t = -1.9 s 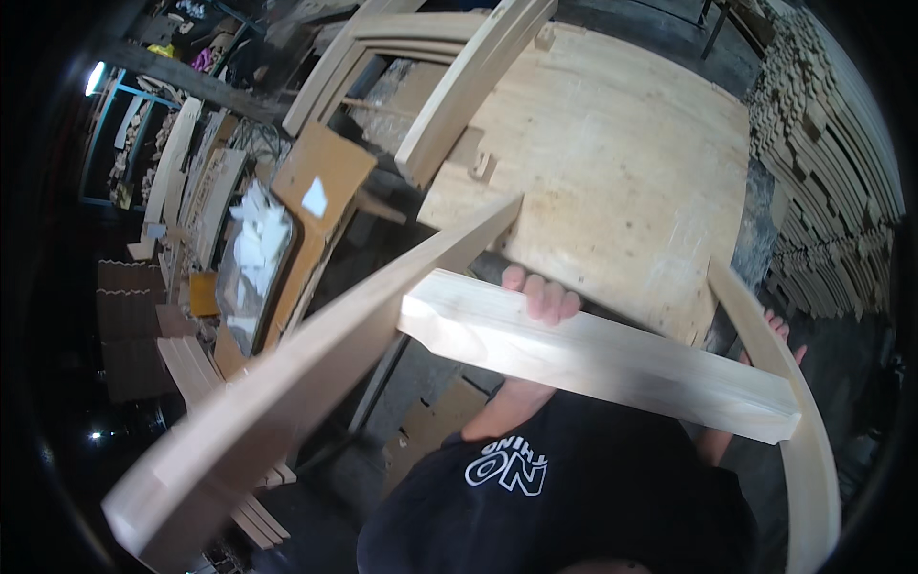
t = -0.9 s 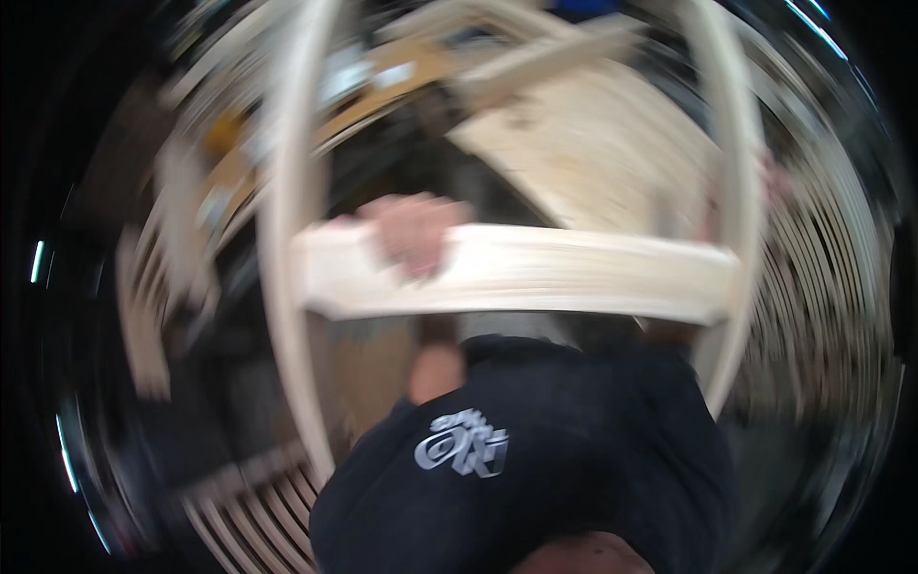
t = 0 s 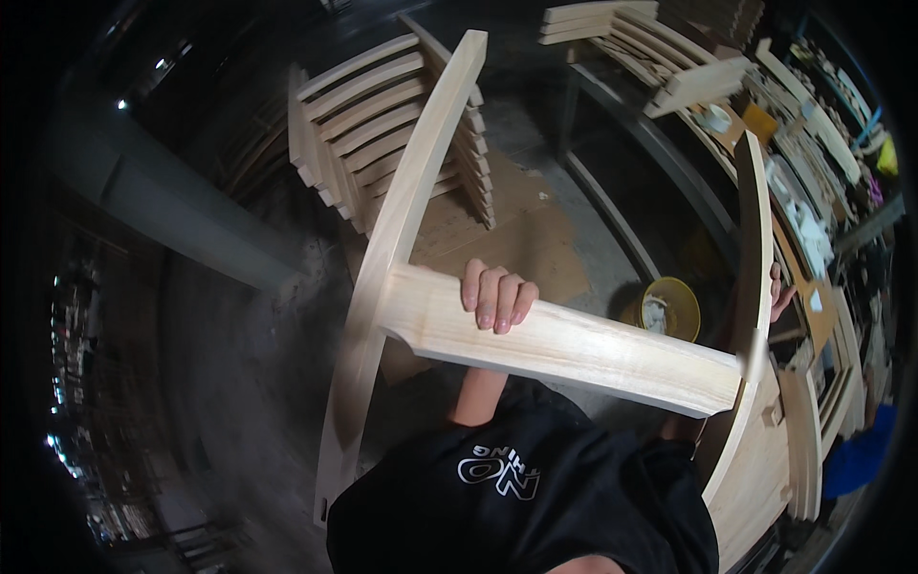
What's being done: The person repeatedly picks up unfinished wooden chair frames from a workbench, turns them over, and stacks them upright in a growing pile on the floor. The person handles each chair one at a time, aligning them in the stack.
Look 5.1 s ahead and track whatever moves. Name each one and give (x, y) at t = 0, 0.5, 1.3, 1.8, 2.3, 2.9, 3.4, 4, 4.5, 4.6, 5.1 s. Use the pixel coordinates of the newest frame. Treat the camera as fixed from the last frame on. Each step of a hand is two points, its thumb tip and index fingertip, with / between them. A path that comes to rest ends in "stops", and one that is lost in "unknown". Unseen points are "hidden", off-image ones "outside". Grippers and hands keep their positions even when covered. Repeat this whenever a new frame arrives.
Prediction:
H-shaped wooden chair frame: (559, 344) (423, 221) (365, 118) (368, 113) (358, 92) (336, 59) (341, 36) (340, 44) stops
left hand: (436, 264)/(472, 304) (309, 198)/(321, 218) (291, 151)/(297, 160) (295, 154)/(304, 146) (251, 320)/(251, 288) (268, 192)/(261, 191) (282, 134)/(265, 143) (293, 149)/(284, 151) stops
right hand: (797, 287)/(776, 270) (641, 98)/(604, 94) (631, 174)/(607, 149) (619, 168)/(599, 140) (589, 150)/(574, 126) (515, 70)/(501, 63) (482, 19)/(480, 19) (465, 53)/(474, 47) stops

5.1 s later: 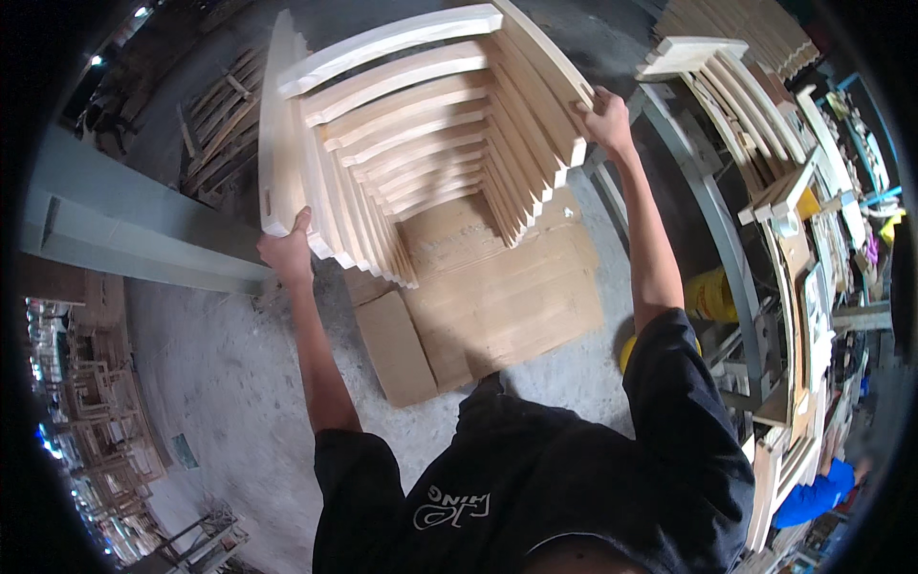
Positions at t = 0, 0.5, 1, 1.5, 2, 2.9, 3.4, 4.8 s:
H-shaped wooden chair frame: (387, 40) (406, 32) (401, 36) (392, 38) (385, 37) (388, 37) (388, 33) hidden
left hand: (307, 209)/(284, 210) (304, 200)/(283, 204) (304, 201)/(282, 203) (303, 203)/(284, 205) (300, 202)/(287, 207) (302, 204)/(289, 209) (298, 208)/(276, 210) (750, 479)/(755, 475)
right hand: (573, 101)/(583, 89) (574, 104)/(583, 89) (572, 104)/(581, 86) (571, 108)/(581, 89) (564, 110)/(575, 110) (567, 115)/(576, 112) (565, 124)/(579, 123) (701, 512)/(701, 510)

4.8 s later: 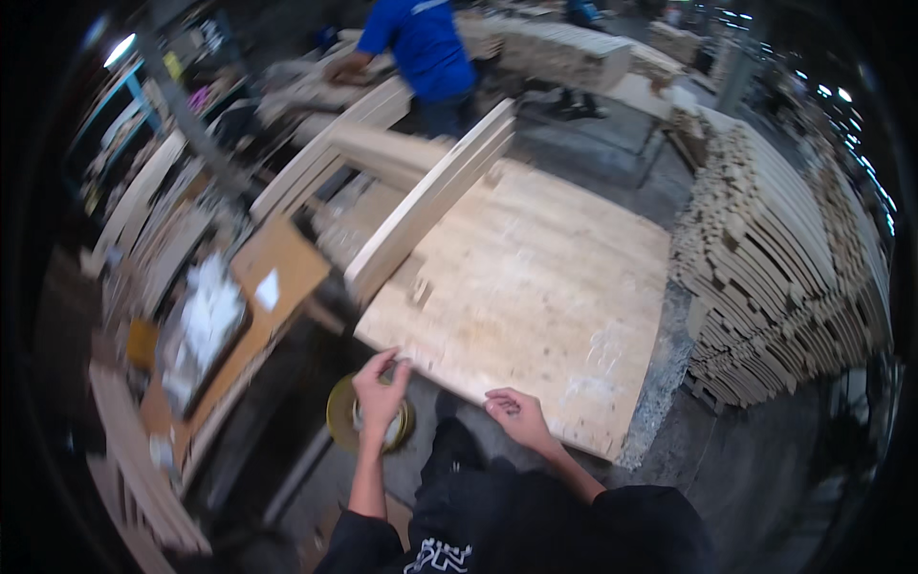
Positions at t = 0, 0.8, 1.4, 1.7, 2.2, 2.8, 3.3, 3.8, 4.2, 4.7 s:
H-shaped wooden chair frame: (390, 146) (387, 122) (527, 150) (598, 232) (592, 233) (580, 237) (575, 238) (576, 240) (583, 241) (584, 217)
left hand: (399, 358)/(390, 343) (387, 138)/(397, 143) (541, 161)/(546, 168) (606, 236)/(611, 250) (566, 240)/(573, 249) (562, 248)/(564, 257) (565, 248)/(569, 257) (562, 254)/(564, 264) (545, 257)/(539, 258) (452, 274)/(435, 249)
right hand: (487, 406)/(487, 396) (368, 254)/(412, 241) (581, 361)/(609, 343) (637, 421)/(654, 406) (623, 389)/(635, 376) (608, 389)/(625, 379) (619, 386)/(637, 377) (608, 395)/(626, 385) (622, 380)/(631, 375) (657, 259)/(659, 253)

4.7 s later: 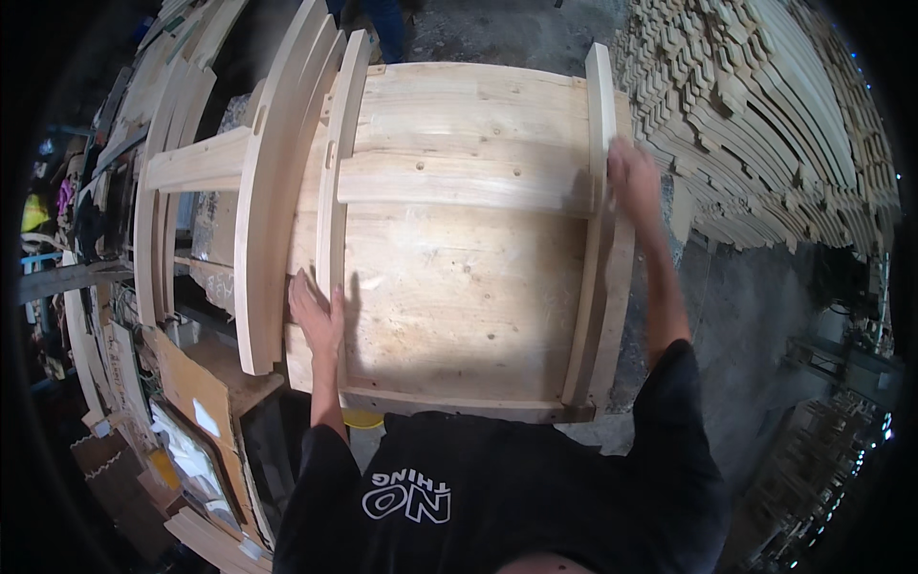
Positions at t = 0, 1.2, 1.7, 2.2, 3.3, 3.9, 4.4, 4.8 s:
H-shaped wooden chair frame: (465, 184) (457, 183) (461, 185) (466, 175) (453, 206) (446, 189) (470, 188) (465, 179)
left hand: (334, 287)/(299, 270) (340, 294)/(311, 274) (337, 292)/(321, 282) (340, 267)/(319, 246) (344, 204)/(321, 178) (333, 268)/(300, 241) (344, 305)/(310, 278) (344, 284)/(321, 279)
right hand: (615, 154)/(616, 139) (600, 99)/(603, 86) (600, 104)/(607, 83) (596, 157)/(600, 146) (601, 342)/(615, 328) (583, 358)/(595, 359) (582, 352)/(601, 345) (576, 317)/(596, 310)

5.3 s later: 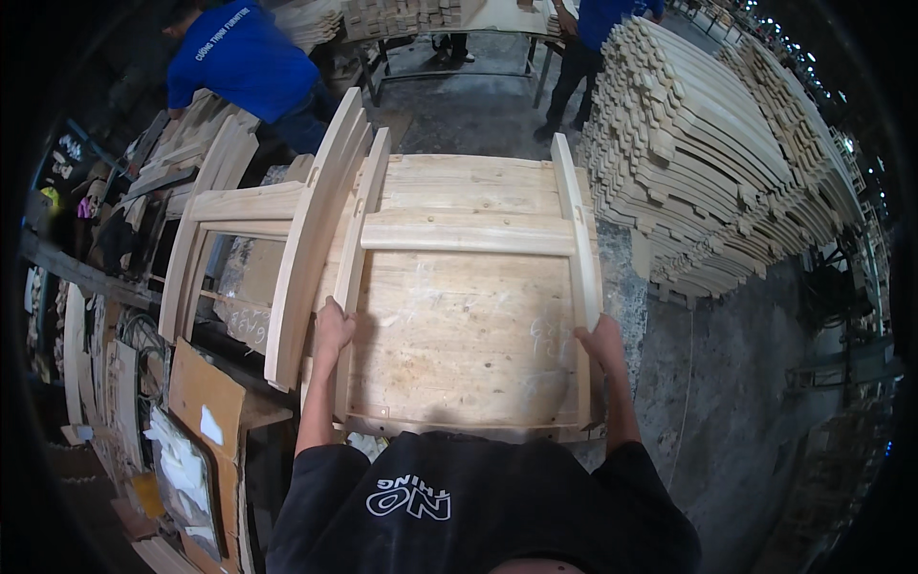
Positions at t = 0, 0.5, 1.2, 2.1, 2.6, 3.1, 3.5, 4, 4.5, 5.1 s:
H-shaped wooden chair frame: (468, 234) (471, 326) (484, 287) (507, 215) (479, 282) (449, 518) outside outside outside outside
left hand: (350, 316)/(335, 310) (350, 407)/(338, 394) (441, 266)/(447, 260) (402, 203)/(427, 174) (327, 331)/(394, 260) (364, 504)/(399, 527) outside outside outside unknown
right hand: (582, 333)/(589, 324) (588, 430)/(600, 425) (608, 363)/(611, 363) (642, 299)/(650, 289) (695, 360)/(678, 320) (712, 492)/(702, 479) (723, 497)/(736, 465) (624, 532)/(591, 559) (378, 570)/outside (293, 570)/outside

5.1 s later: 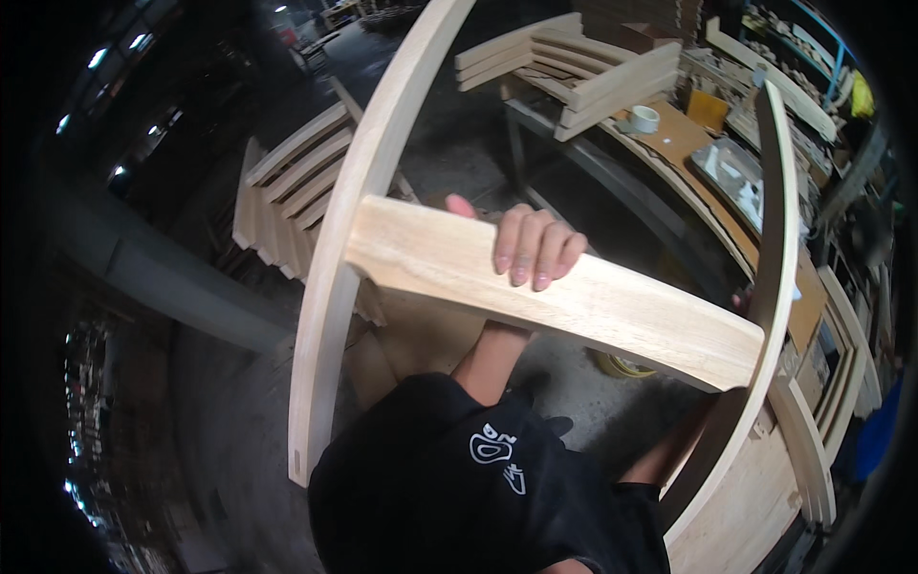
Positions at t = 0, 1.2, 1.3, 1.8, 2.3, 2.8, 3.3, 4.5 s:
H-shaped wooden chair frame: (556, 287) (210, 182) (194, 173) (287, 129) (289, 191) (294, 194) (301, 199) (255, 131)
left hand: (452, 198)/(499, 268) (159, 203)/(176, 178) (186, 150)/(185, 153) (271, 163)/(259, 133) (316, 177)/(306, 182) (324, 176)/(318, 192) (287, 193)/(281, 177) (223, 215)/(224, 212)
right hand: (775, 334)/(762, 289) (328, 323)/(336, 294) (325, 328)/(329, 300) (474, 210)/(500, 157) (463, 275)/(467, 258) (417, 220)/(427, 233) (418, 205)/(426, 218) (360, 91)/(357, 99)

